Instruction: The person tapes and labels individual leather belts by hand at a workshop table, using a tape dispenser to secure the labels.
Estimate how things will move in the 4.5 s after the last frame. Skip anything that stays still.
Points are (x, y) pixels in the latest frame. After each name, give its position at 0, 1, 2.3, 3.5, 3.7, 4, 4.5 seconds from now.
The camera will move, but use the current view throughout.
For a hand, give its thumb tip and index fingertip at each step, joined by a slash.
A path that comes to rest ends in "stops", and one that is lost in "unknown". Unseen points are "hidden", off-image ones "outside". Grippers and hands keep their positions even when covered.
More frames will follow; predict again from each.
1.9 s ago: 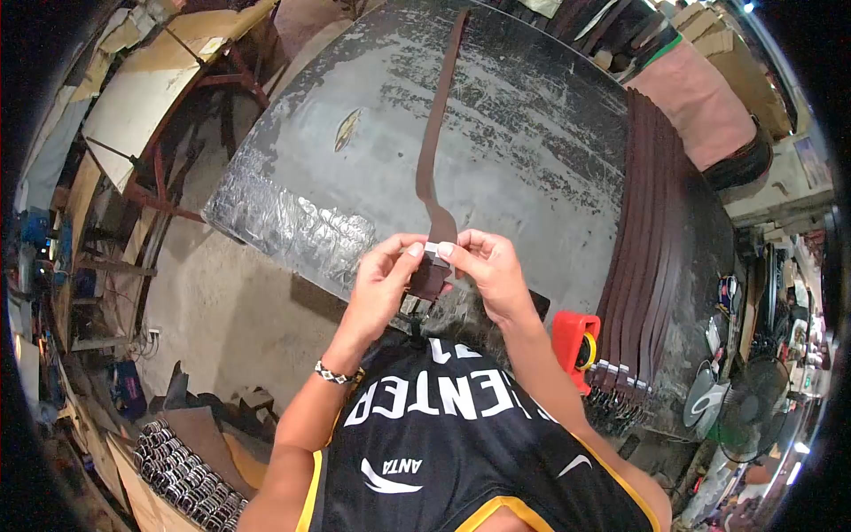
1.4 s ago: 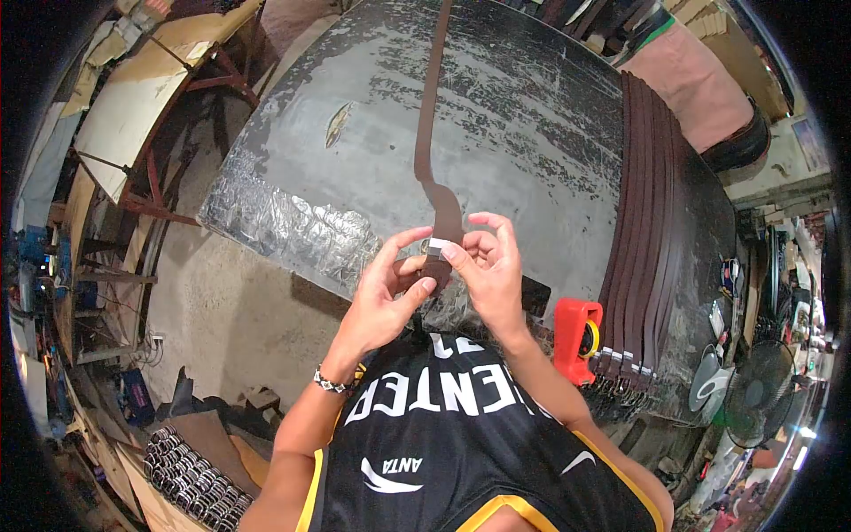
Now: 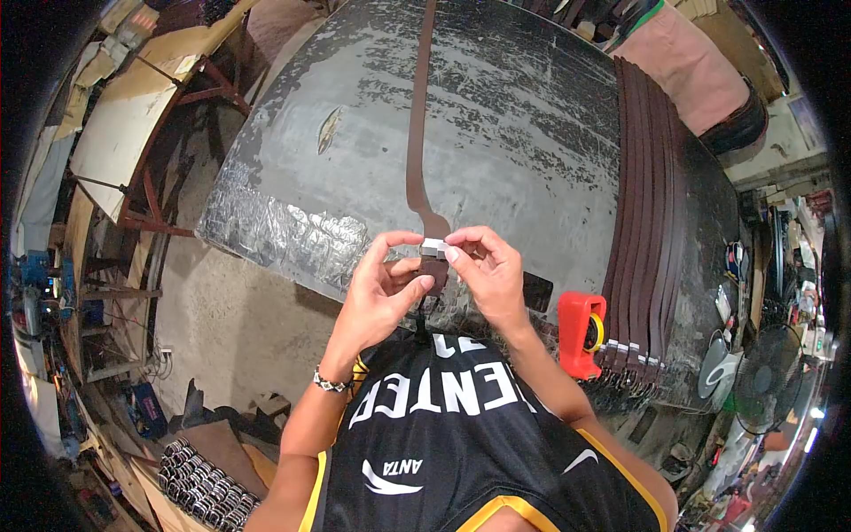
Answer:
brown leather belt: (415, 160) (415, 160) (405, 239) (411, 204) stops
small white label strip: (433, 245) (428, 242) (381, 318) (415, 287) stops
left hand: (431, 281)/(420, 240) (421, 272)/(414, 236) (379, 334)/(379, 317) (403, 288)/(408, 293) (404, 290)/(409, 297) (403, 285)/(410, 292) (406, 283)/(411, 290)
right hand: (452, 252)/(451, 241) (442, 249)/(442, 240) (393, 320)/(396, 321) (427, 286)/(428, 293) stops

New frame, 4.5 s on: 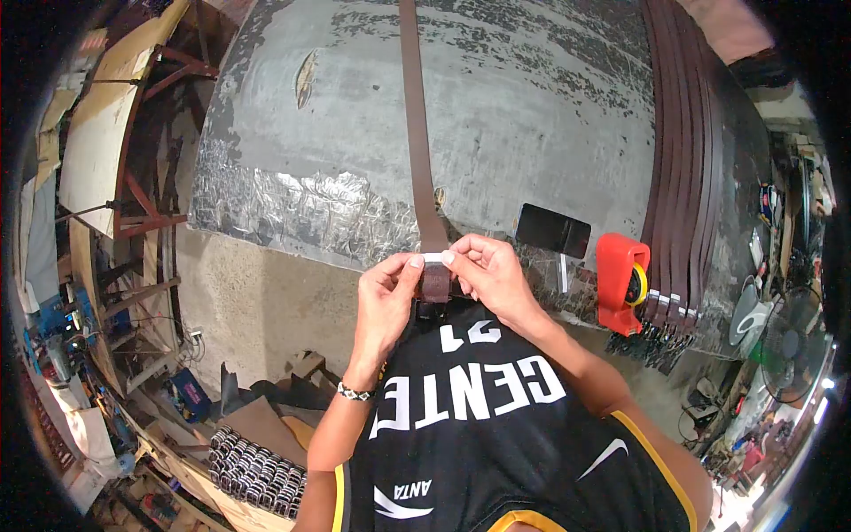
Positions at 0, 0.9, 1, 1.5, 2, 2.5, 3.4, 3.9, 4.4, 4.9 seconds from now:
brown leather belt: (419, 157) (420, 157) (420, 156) (419, 148) (424, 135) (416, 127) (495, 108) (511, 107) (475, 97) (472, 99)
small white label strip: (432, 257) (431, 266) (433, 266) (442, 263) (444, 265) (440, 270) (444, 237) (490, 252) (484, 258) (490, 253)
left hand: (421, 259)/(429, 264) (417, 267)/(426, 273) (420, 267)/(426, 272) (427, 267)/(432, 270) (429, 271)/(434, 270) (443, 293)/(449, 276) (440, 253)/(439, 250) (483, 270)/(483, 262) (471, 272)/(478, 271) (474, 255)/(478, 262)
right hand: (447, 256)/(447, 263) (446, 265)/(449, 271) (446, 267)/(449, 269) (455, 265)/(456, 265) (457, 267)/(461, 269) (457, 269)/(466, 271) (657, 275)/(648, 273) (550, 263)/(538, 255) (506, 264)/(508, 270) (509, 263)/(513, 271)

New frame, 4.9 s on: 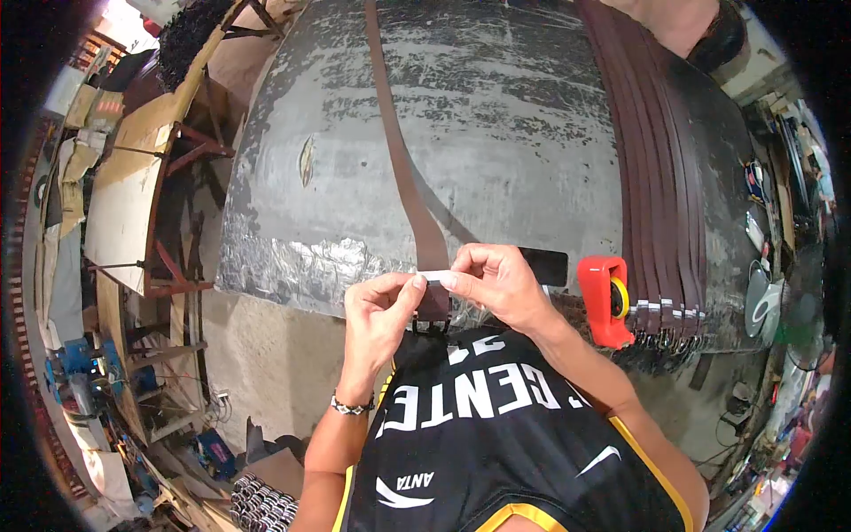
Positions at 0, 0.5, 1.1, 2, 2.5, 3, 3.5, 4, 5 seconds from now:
brown leather belt: (402, 168) (409, 175) (453, 174) (473, 171) (478, 178) (479, 174) (474, 174) (425, 169) (403, 185)
small white label strip: (433, 275) (434, 283) (422, 266) (439, 260) (448, 262) (448, 259) (450, 258) (459, 264) (459, 280)
left hand: (420, 278)/(429, 285) (435, 297)/(440, 291) (419, 278)/(419, 275) (435, 270)/(433, 269) (442, 272)/(442, 275) (442, 268)/(441, 270) (448, 268)/(448, 271) (455, 277)/(458, 275) (464, 290)/(461, 288)
right hand: (447, 280)/(455, 287) (449, 282)/(460, 289) (566, 291)/(561, 294) (632, 332)/(630, 332) (630, 348)/(623, 350) (632, 348)/(625, 348) (622, 360)/(619, 362) (531, 292)/(522, 273) (472, 282)/(454, 237)

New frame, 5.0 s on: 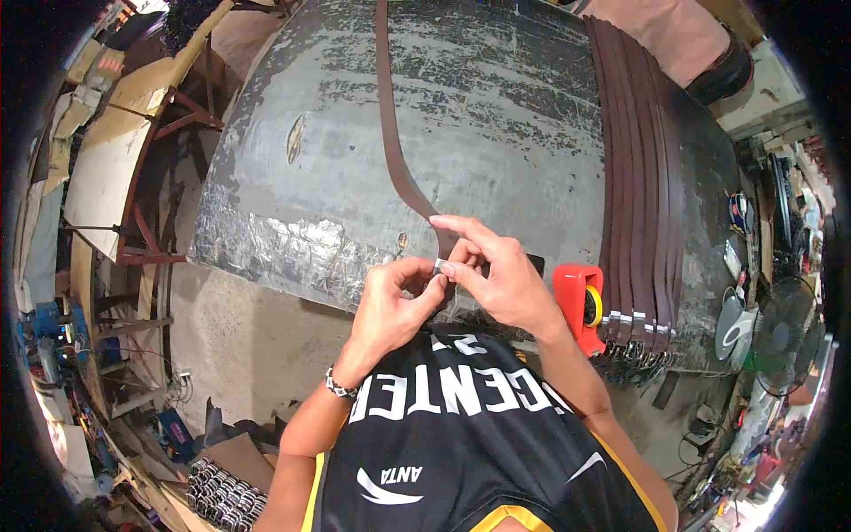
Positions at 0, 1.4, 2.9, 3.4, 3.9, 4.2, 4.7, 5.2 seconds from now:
brown leather belt: (395, 165) (408, 162) (413, 152) (411, 157) (411, 162) (412, 160) (409, 160) (408, 170)
small white label strip: (440, 266) (428, 264) (431, 272) (430, 273) (432, 278) (438, 272) (435, 273) (431, 288)
left hand: (443, 277)/(440, 276) (421, 279)/(427, 272) (425, 277)/(421, 279) (418, 282)/(416, 279) (425, 289)/(411, 292) (430, 279)/(422, 285) (424, 278)/(426, 280) (424, 296)/(419, 301)
right hand: (454, 269)/(440, 222) (474, 269)/(469, 222) (441, 274)/(442, 275) (443, 277)/(445, 278) (443, 277)/(447, 282) (447, 272)/(451, 277) (441, 274)/(444, 275) (442, 300)/(441, 289)

